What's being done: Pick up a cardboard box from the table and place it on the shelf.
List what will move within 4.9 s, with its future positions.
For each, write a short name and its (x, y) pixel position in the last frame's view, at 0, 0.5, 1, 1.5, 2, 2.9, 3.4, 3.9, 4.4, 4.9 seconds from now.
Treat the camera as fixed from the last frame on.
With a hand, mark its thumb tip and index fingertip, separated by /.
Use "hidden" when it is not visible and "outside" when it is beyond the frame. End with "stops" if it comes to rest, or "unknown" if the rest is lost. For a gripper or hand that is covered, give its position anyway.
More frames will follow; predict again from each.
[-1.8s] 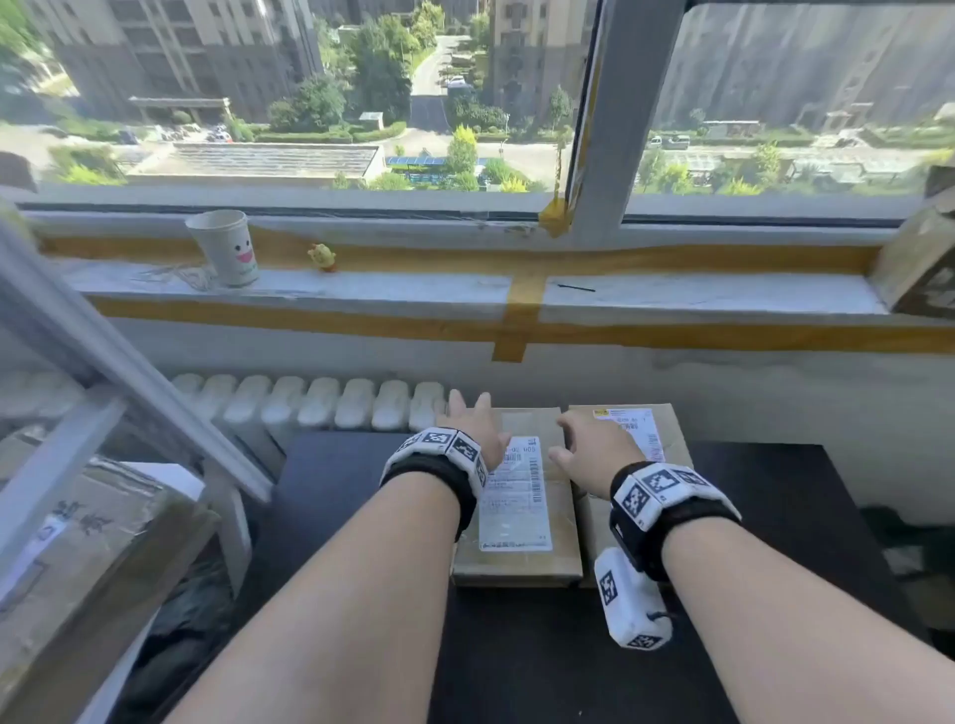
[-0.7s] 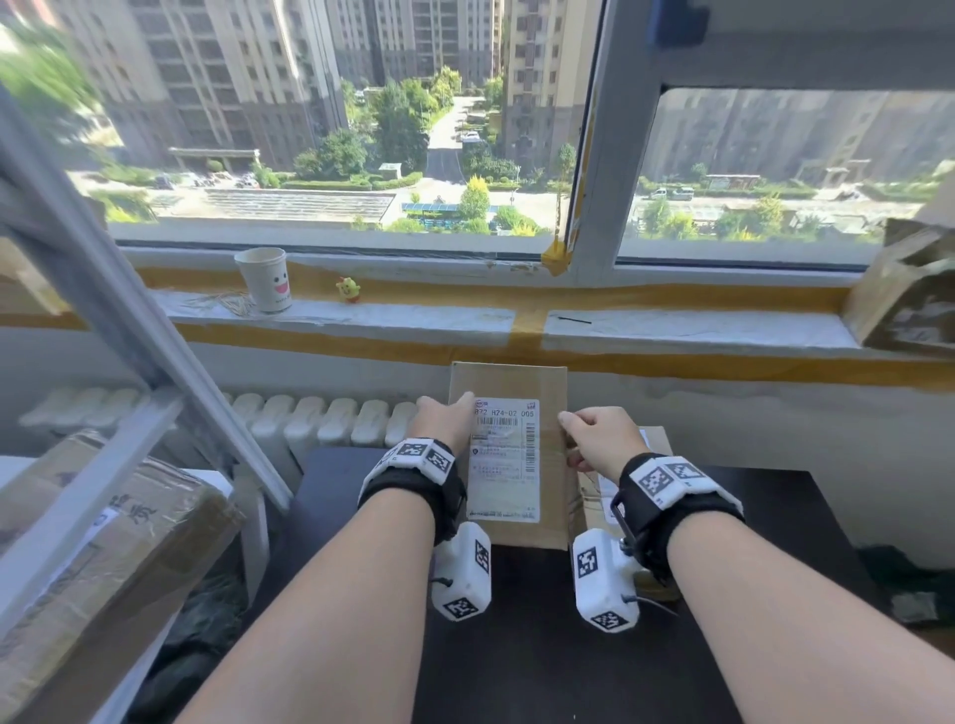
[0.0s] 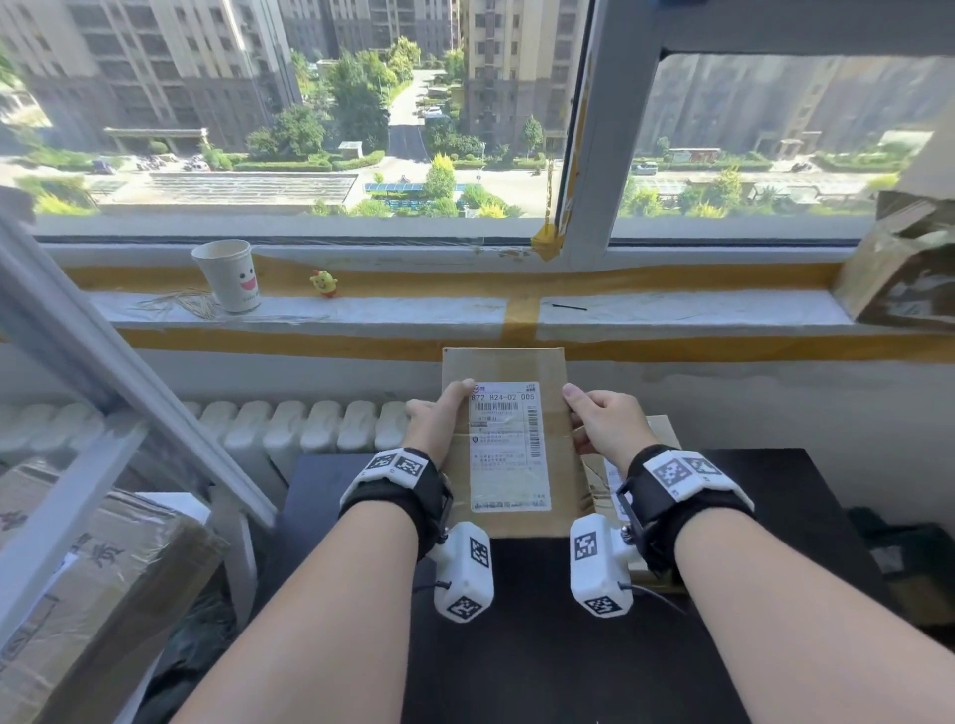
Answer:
cardboard box with large white shipping label: (506, 442) (518, 459) (571, 705) outside hidden hidden hidden hidden hidden hidden
left hand: (476, 373)/(455, 411) (481, 389)/(457, 409) (509, 611)/(468, 590) outside unknown
right hand: (562, 387)/(559, 420) (564, 417)/(560, 432) (621, 626)/(606, 620) outside unknown

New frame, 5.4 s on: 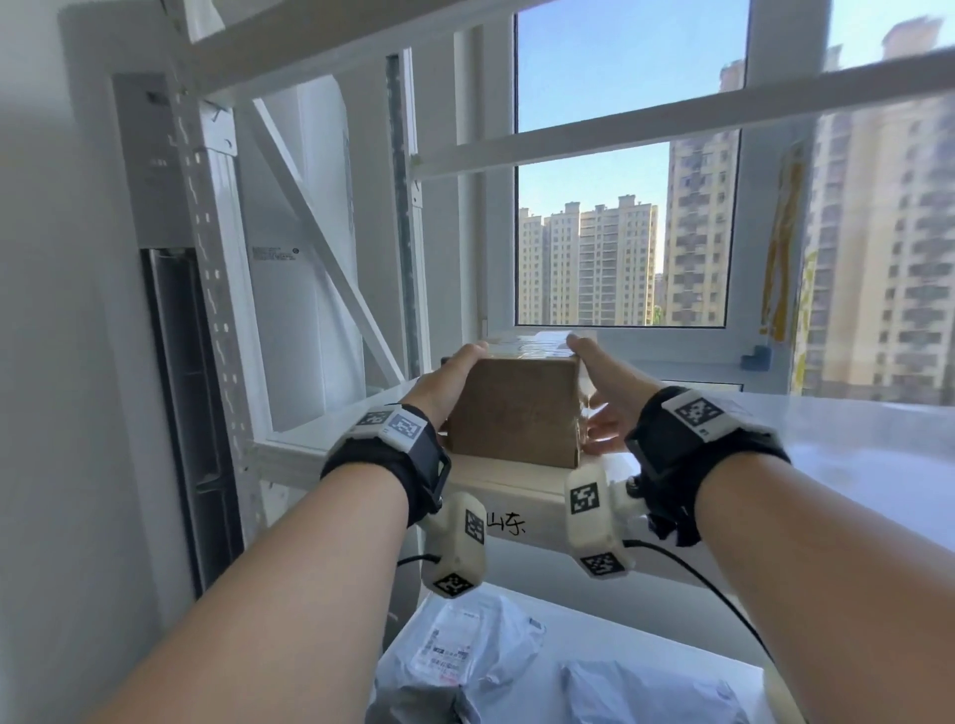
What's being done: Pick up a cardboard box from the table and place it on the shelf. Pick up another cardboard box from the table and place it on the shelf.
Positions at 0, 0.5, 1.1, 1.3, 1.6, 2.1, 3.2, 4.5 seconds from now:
cardboard box with large white shipping label: (518, 403) (541, 419) (541, 419) (541, 419) (541, 419) hidden hidden hidden
left hand: (493, 343)/(493, 382) (531, 341)/(509, 305) outside outside unknown
right hand: (562, 337)/(583, 390) (663, 397)/(680, 419) outside outside unknown

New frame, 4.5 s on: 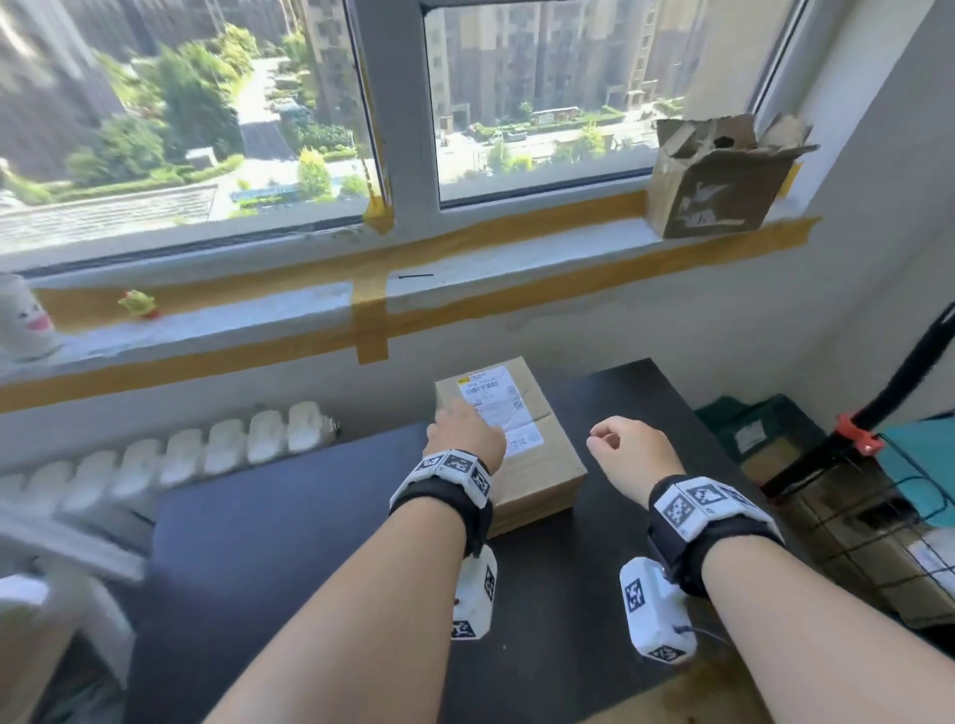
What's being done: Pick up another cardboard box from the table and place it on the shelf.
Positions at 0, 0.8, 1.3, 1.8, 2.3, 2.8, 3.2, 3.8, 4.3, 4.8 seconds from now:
cardboard box with yellow-marked white label: (510, 443) (505, 436) (507, 417) (508, 381) (488, 394) (477, 441) (500, 512) outside outside hidden
left hand: (485, 426)/(464, 413) (462, 414)/(460, 439) (454, 368)/(443, 403) (454, 326)/(443, 367) (436, 352)/(453, 381) (428, 395)/(448, 423) (445, 457)/(469, 487) outside outside unknown
right hand: (593, 435)/(590, 436) (533, 408)/(537, 431) (524, 367)/(537, 406) (527, 333)/(527, 367) (511, 344)/(515, 380) (503, 389)/(509, 419) (536, 453)/(531, 469) outside/(540, 692) outside unknown

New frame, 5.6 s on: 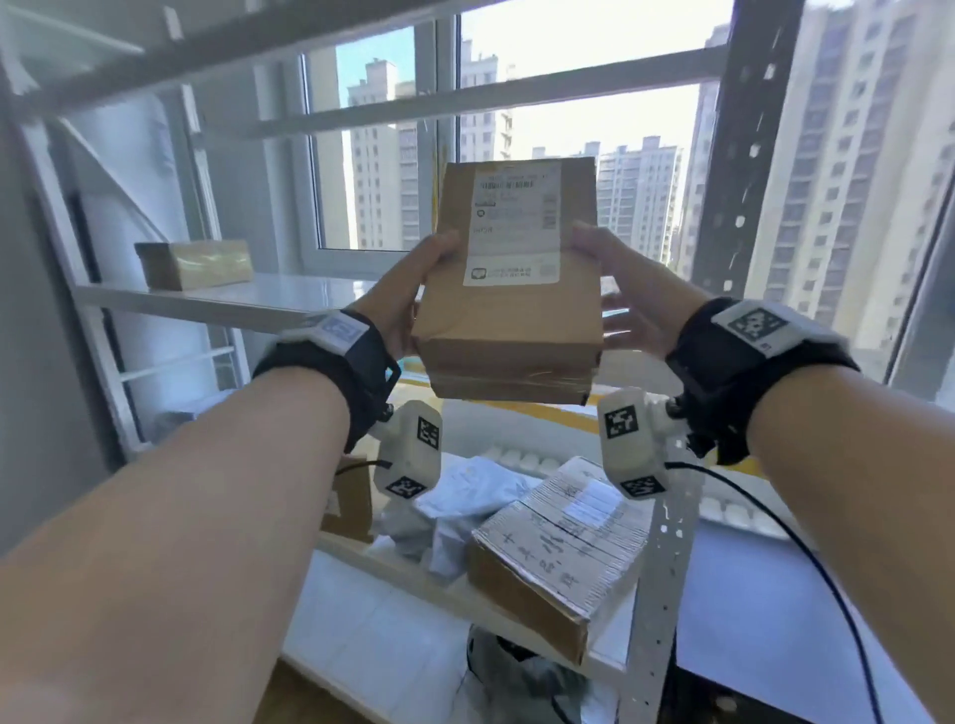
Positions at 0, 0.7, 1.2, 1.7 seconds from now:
cardboard box with yellow-marked white label: (512, 279) (530, 273) (530, 289) (531, 288)
left hand: (467, 235)/(478, 260) (497, 235)/(511, 251) (500, 242)/(515, 264) (502, 252)/(500, 267)
right hand: (562, 231)/(551, 278) (574, 225)/(558, 272) (555, 249)/(556, 273) (568, 249)/(563, 273)

